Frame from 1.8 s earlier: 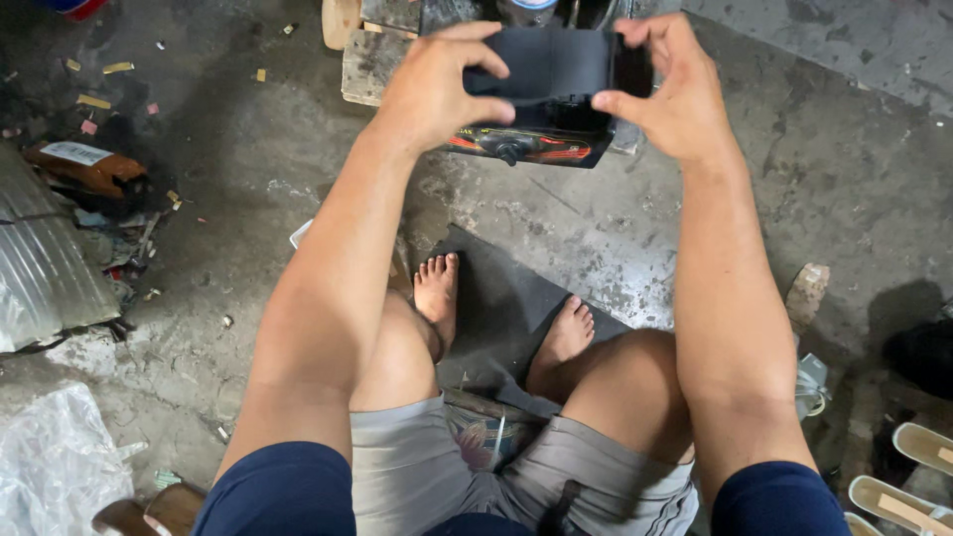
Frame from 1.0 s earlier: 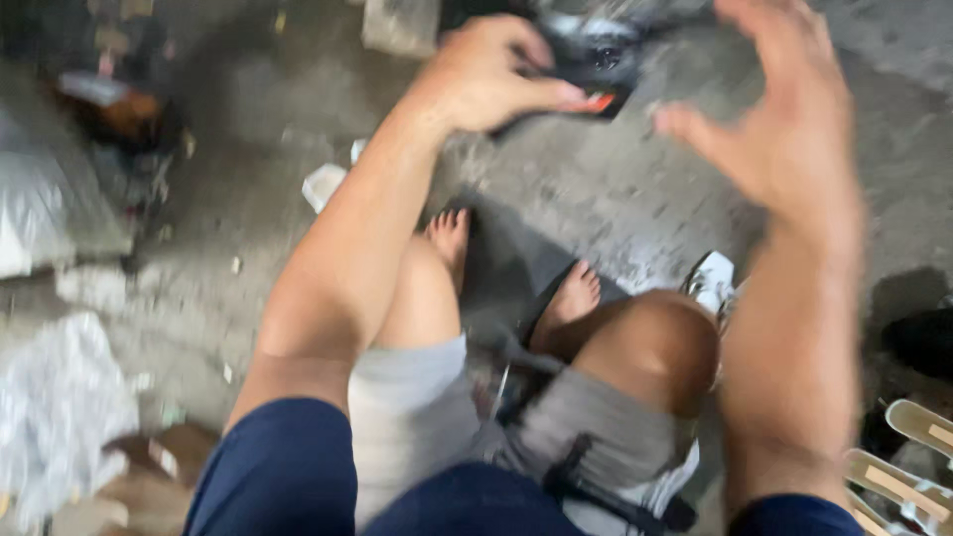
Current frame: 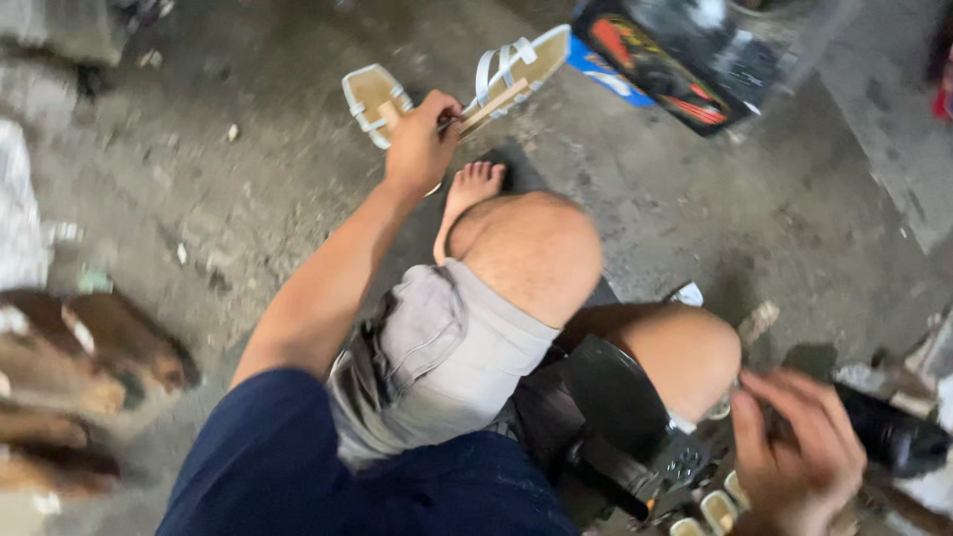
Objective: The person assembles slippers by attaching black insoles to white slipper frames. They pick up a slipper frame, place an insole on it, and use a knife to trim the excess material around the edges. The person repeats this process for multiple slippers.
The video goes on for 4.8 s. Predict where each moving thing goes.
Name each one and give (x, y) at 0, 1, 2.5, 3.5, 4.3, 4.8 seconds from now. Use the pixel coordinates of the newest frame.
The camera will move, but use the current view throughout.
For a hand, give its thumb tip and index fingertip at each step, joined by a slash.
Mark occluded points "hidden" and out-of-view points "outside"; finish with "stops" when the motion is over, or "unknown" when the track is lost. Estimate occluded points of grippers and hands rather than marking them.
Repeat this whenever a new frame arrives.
black rubber sole: (622, 399) (622, 399) (622, 399) (643, 416) outside (598, 453)
white strappy slipper frame: (503, 86) (786, 357) hidden (721, 271) (616, 407) (638, 411)
left hand: (458, 123)/(457, 109) (709, 283)/(760, 275) (717, 230)/(736, 201) (750, 212)/(809, 123) (614, 371)/(641, 301) (619, 378)/(667, 347)
right hand: (740, 389)/(755, 385) (920, 391)/(931, 344) unknown

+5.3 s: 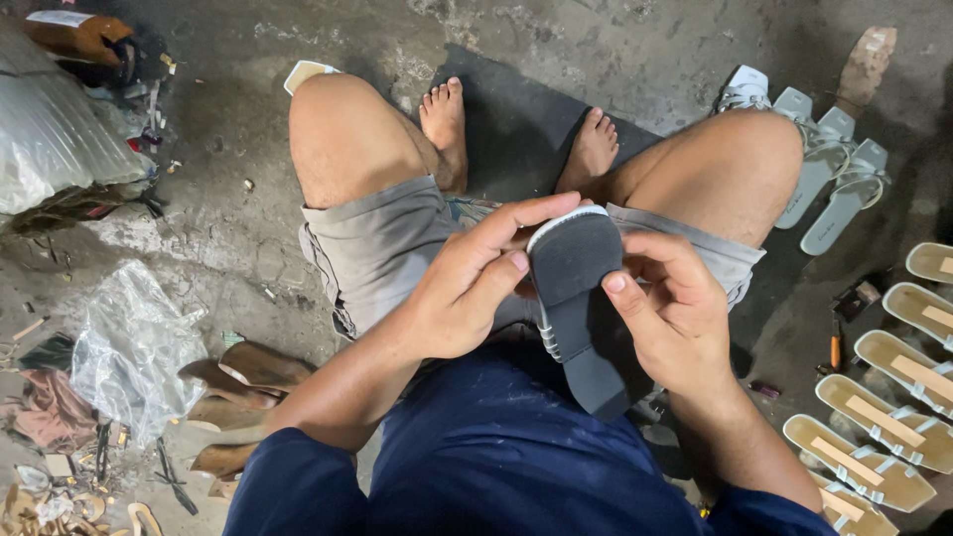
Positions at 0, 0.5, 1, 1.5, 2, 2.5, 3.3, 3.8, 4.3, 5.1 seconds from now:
black rubber sole: (584, 310) (577, 317) (560, 258) (623, 282) (627, 269) (631, 271) (628, 283) (586, 258) (593, 230) (626, 236)
white strappy slipper frame: (548, 298) (545, 303) (585, 229) (595, 237) (606, 221) (620, 219) (621, 243) (574, 290) (574, 265) (620, 258)
left hand: (522, 252)/(568, 201) (550, 266)/(555, 193) (456, 184)/(436, 119) (569, 341)/(568, 289) (602, 280)/(587, 199) (608, 253)/(612, 217) (579, 245)/(584, 225) (503, 254)/(492, 217) (615, 281)/(633, 255) (634, 273)/(639, 252)
right hand: (610, 282)/(619, 245) (598, 288)/(619, 243) (656, 365)/(647, 317) (702, 220)/(715, 222) (685, 217)/(716, 208) (684, 221)/(699, 211) (659, 252)/(654, 235) (645, 299)/(656, 269) (641, 283)/(656, 264) (688, 284)/(686, 266)

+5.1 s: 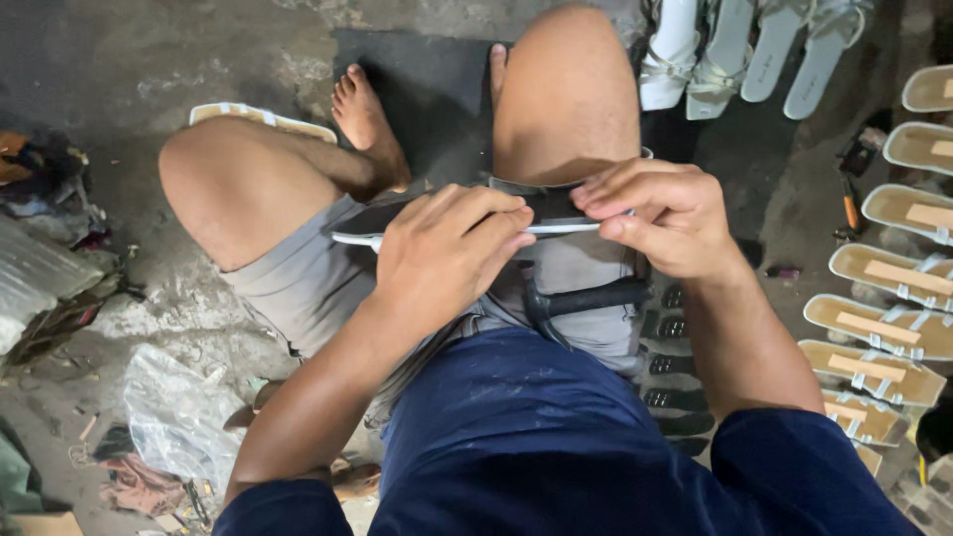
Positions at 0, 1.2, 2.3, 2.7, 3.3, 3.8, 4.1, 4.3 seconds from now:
black rubber sole: (499, 211) (641, 265) (607, 235) (607, 238) (553, 212) (541, 232) (546, 229) (537, 231)
white strappy slipper frame: (514, 231) (638, 285) (607, 262) (603, 260) (552, 269) (522, 293) (530, 285) (535, 268)
left hand: (528, 244)/(523, 222) (601, 405)/(590, 351) (573, 421)/(549, 372) (583, 419)/(554, 368) (508, 346)/(477, 320) (525, 306)/(506, 275) (515, 297)/(500, 276) (503, 297)/(489, 272)
right hand: (602, 230)/(594, 211) (656, 429)/(649, 373) (589, 395)/(598, 357) (614, 394)/(602, 337) (541, 321)/(535, 274) (535, 285)/(537, 268) (543, 280)/(547, 255) (556, 264)/(561, 238)

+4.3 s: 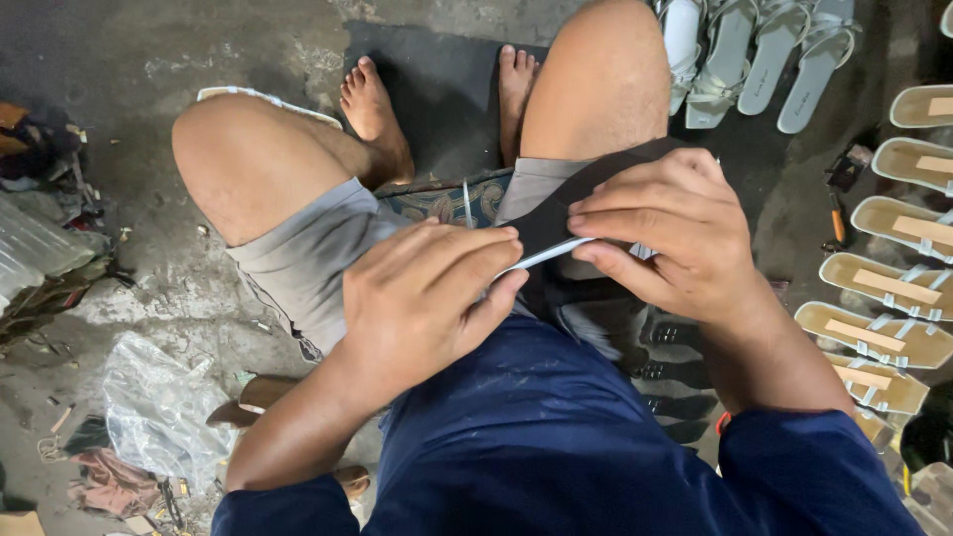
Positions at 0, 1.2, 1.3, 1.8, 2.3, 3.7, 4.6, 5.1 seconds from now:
black rubber sole: (563, 211) hidden hidden hidden (462, 275) (475, 268) (470, 265) (475, 275)
white strappy slipper frame: (558, 249) (517, 192) (524, 201) (498, 158) (446, 273) (461, 268) (456, 265) (462, 273)
black-handled knife tool: hidden hidden hidden hidden (580, 307) (572, 280) (564, 232) (562, 230)
left hand: (526, 275)/(516, 248) (470, 208)/(470, 167) (479, 205)/(486, 173) (464, 215)/(407, 117) (456, 292)/(387, 168) (475, 289)/(415, 185) (467, 279)/(396, 150) (458, 274)/(416, 154)
right hand: (576, 247)/(585, 221) (567, 221)/(565, 198) (560, 214)/(569, 192) (546, 217)/(554, 174) (602, 303)/(562, 264) (509, 301)/(502, 280) (502, 273)/(485, 251) (496, 274)/(485, 253)

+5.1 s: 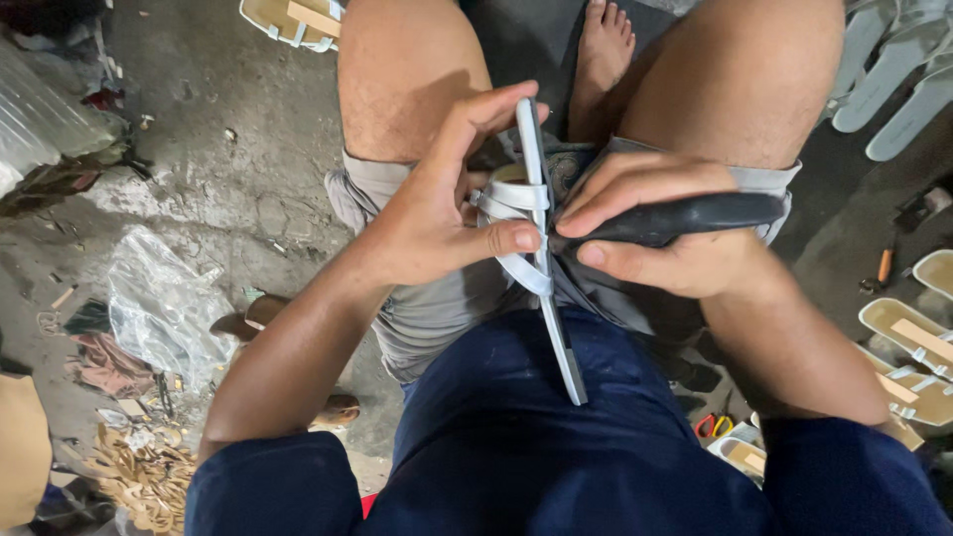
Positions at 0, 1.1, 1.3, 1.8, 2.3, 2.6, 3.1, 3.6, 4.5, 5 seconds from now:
black rubber sole: (554, 250) (592, 220) (600, 223) (608, 246) (594, 223) (557, 276) (550, 289) (550, 265) (551, 221) (543, 224)
white strappy slipper frame: (539, 246) (570, 224) (578, 227) (585, 250) (574, 231) (541, 271) (535, 280) (539, 289) (543, 227) (533, 224)
black-handled knife tool: (673, 217) (722, 220) (745, 226) (756, 245) (756, 290) (667, 308) (641, 319) (644, 300) (662, 322) (651, 315)
left hand: (535, 245)/(514, 97) (578, 246)/(580, 136) (583, 254)/(589, 151) (592, 243)/(605, 193) (595, 296)/(627, 127) (553, 326)/(589, 205) (545, 325)/(576, 251) (545, 324)/(580, 271) (546, 259)/(466, 150) (552, 325)/(526, 170)
right hand: (581, 254)/(573, 227) (630, 253)/(620, 226) (643, 266)/(631, 237) (654, 266)/(651, 230) (650, 303)/(647, 266) (595, 324)/(589, 303) (583, 328)/(577, 309) (582, 318)/(575, 296) (581, 295)/(604, 251) (588, 325)/(583, 304)

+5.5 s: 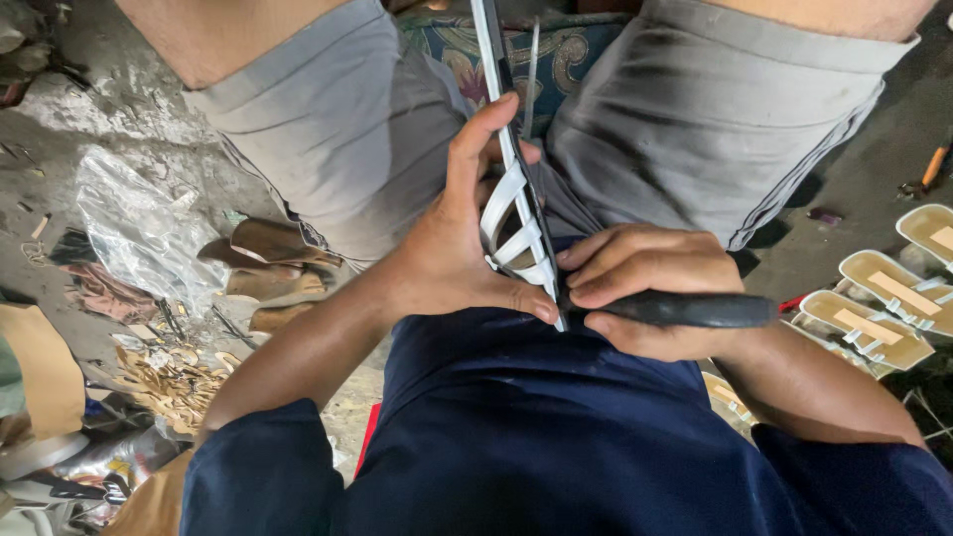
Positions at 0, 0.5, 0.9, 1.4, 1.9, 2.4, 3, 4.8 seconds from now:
black rubber sole: (521, 156) (540, 179) (537, 187) (551, 161) (557, 153) (560, 125) (582, 184) hidden
white strappy slipper frame: (509, 161) (526, 176) (525, 186) (536, 183) (540, 184) (543, 191) (560, 192) (926, 10)
black-handled knife tool: (675, 310) (679, 282) (680, 282) (690, 276) (694, 282) (722, 255) (751, 301) hidden
left hand: (547, 321)/(492, 112) (545, 318)/(521, 152) (539, 306)/(525, 168) (550, 312)/(552, 200) (545, 319)/(558, 203) (546, 279)/(563, 151) (562, 294)/(550, 143) outside
right hand: (588, 318)/(582, 291) (593, 313)/(583, 288) (587, 311)/(581, 285) (598, 316)/(585, 292) (595, 315)/(584, 286) (621, 292)/(608, 261) (649, 291)/(634, 246) (894, 2)/outside

